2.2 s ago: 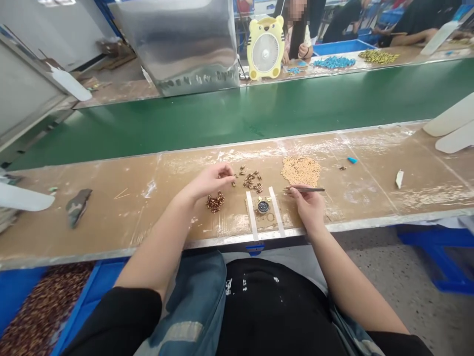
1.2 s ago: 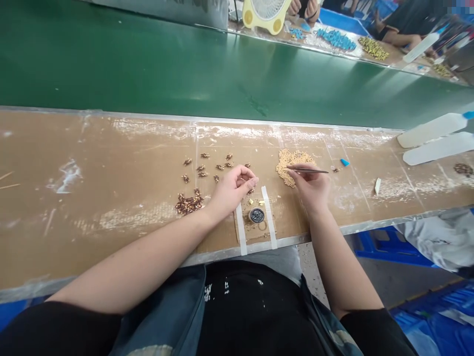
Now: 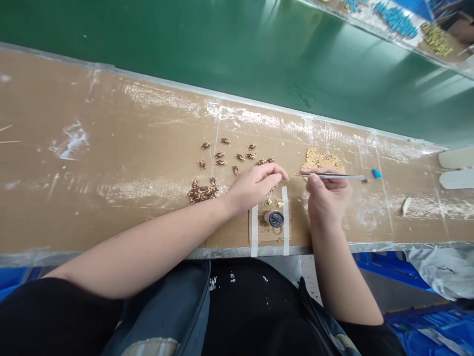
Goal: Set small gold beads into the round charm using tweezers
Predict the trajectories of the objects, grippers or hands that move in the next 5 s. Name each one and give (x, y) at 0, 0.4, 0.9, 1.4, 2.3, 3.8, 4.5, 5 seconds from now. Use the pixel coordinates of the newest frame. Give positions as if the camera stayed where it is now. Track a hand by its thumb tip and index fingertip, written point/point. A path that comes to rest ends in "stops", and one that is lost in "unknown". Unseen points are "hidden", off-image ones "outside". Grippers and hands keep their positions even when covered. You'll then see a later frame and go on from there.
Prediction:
metal tweezers: (330, 176) (319, 176) (320, 175) (318, 175) (323, 204) (333, 185) (326, 183) (326, 181)
small copper-gold charm: (284, 176) (284, 175) (285, 176) (285, 174) (279, 171) (289, 185) (288, 185) (287, 181)
left hand: (278, 175)/(285, 182) (286, 170)/(278, 185) (291, 172)/(276, 185) (288, 171)/(275, 184) (278, 175)/(292, 171) (286, 189)/(290, 189) (284, 190)/(289, 191) (285, 183)/(287, 182)
right hand: (308, 170)/(311, 173) (296, 174)/(299, 175) (297, 174)/(296, 173) (296, 174)/(295, 173) (300, 206)/(301, 197) (313, 183)/(312, 173) (307, 182)/(305, 176) (310, 180)/(309, 175)

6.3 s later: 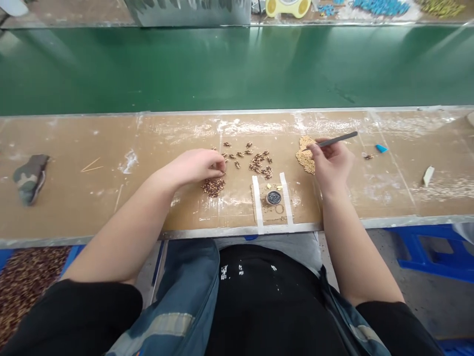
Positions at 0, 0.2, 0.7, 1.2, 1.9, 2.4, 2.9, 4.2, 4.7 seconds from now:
metal tweezers: (330, 141) (323, 140) (326, 142) (324, 144) (320, 159) (307, 164) (308, 157) (306, 164) (307, 164)
small copper-gold charm: hidden (259, 157) hidden hidden (278, 168) (275, 167) (276, 163) stops
left hand: (221, 174)/(221, 175) (254, 162)/(252, 161) (261, 160)/(270, 164) (265, 162)/(271, 165) (277, 165)/(277, 175) (281, 166)/(274, 178) (279, 162)/(274, 172) stops
right hand: (310, 143)/(314, 142) (304, 144)/(308, 144) (304, 147)/(307, 146) (304, 148)/(307, 148) (294, 162)/(296, 158) (281, 169)/(283, 165) (287, 160)/(288, 157) (282, 165)/(281, 162) (283, 165)/(283, 162)

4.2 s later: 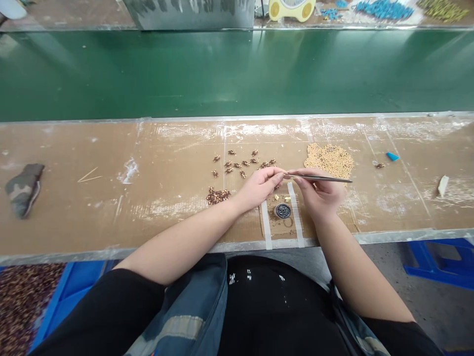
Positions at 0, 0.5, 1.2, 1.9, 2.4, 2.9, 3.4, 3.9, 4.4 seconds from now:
metal tweezers: (318, 177) (320, 177) (335, 168) (305, 245) (304, 246) (341, 197) (320, 174) stops
left hand: (287, 174)/(284, 184) (287, 174)/(285, 183) (284, 173)/(291, 179) (281, 171)/(291, 175) (283, 172)/(289, 177) (291, 179)/(288, 189) (285, 171)/(280, 182) stops
right hand: (292, 177)/(291, 173) (293, 177)/(293, 174) (313, 168)/(312, 167) (288, 247)/(288, 243) (284, 244)/(281, 244) (313, 196)/(315, 193) (300, 174)/(301, 172) stops

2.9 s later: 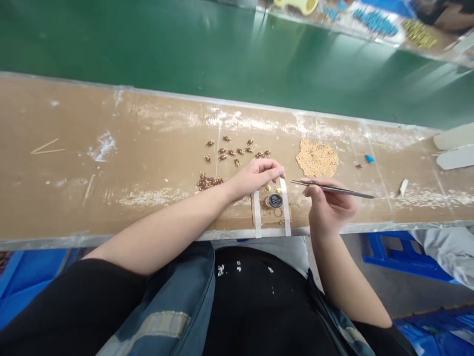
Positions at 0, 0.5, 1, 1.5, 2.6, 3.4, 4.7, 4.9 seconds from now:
metal tweezers: (333, 189) (315, 167) (315, 166) (315, 167) (315, 202) (310, 213) (319, 168) (317, 169)
small copper-gold charm: (284, 173) (280, 165) (280, 166) (280, 167) (276, 160) (279, 162) (285, 172) (284, 171)
left hand: (287, 170)/(283, 180) (281, 162)/(275, 173) (282, 163)/(275, 176) (282, 164)/(275, 176) (276, 164)/(283, 159) (281, 165)/(276, 164) (281, 177)/(286, 175) (282, 177)/(286, 176)
right hand: (306, 187)/(308, 185) (296, 166)/(296, 165) (299, 164)/(297, 164) (297, 165)/(295, 164) (297, 202)/(294, 200) (288, 208)/(287, 205) (309, 166)/(302, 169) (307, 166)/(300, 169)

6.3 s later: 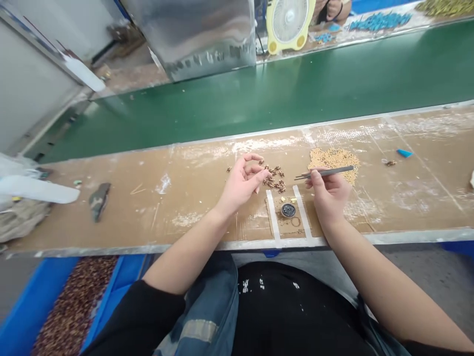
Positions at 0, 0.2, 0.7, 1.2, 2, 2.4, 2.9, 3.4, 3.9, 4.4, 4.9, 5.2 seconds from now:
metal tweezers: (324, 173) (324, 173) (325, 173) (326, 173) (383, 170) (363, 178) (361, 180) (364, 185) (315, 176) (315, 170) stops
small copper-gold charm: (267, 168) (262, 169) (254, 178) (250, 180) hidden hidden hidden hidden hidden hidden hidden hidden
small copper-gold charm: hidden hidden hidden hidden hidden (284, 170) (282, 178) (284, 180) (285, 178) (283, 175) stops
left hand: (268, 171)/(263, 163) (263, 173)/(261, 165) (257, 184)/(253, 176) (249, 183)/(247, 184) (243, 197)/(240, 198) (281, 175)/(282, 172) (280, 179)/(281, 178) (284, 181)/(286, 186) (286, 177)/(285, 186) (283, 171)/(281, 182) stops
right hand: (311, 171)/(310, 172) (312, 172)/(309, 173) (313, 172)/(311, 174) (313, 172)/(312, 174) (370, 165)/(365, 166) (346, 178)/(346, 179) (346, 179)/(345, 179) (341, 183)/(337, 182) (298, 178)/(296, 176) (301, 170)/(298, 171) stops

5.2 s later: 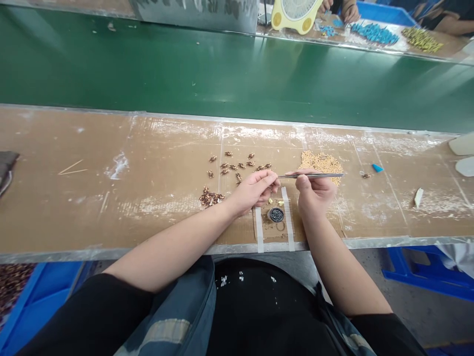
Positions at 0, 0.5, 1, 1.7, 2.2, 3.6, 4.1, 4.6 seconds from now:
metal tweezers: (311, 175) (310, 174) (311, 173) (314, 213) (312, 225) (323, 206) (319, 179) (317, 179)
left hand: (277, 173)/(276, 186) (279, 173)/(276, 186) (277, 173)/(276, 185) (273, 181)/(283, 175) (272, 182)/(284, 177) (277, 184)/(284, 177) (280, 188)/(283, 187) (280, 188)/(282, 187)
right hand: (298, 173)/(293, 175) (298, 173)/(293, 173) (300, 172)/(295, 174) (301, 211)/(295, 212) (293, 221)/(290, 218) (312, 204)/(304, 203) (312, 177)/(304, 177) (308, 177)/(301, 179)

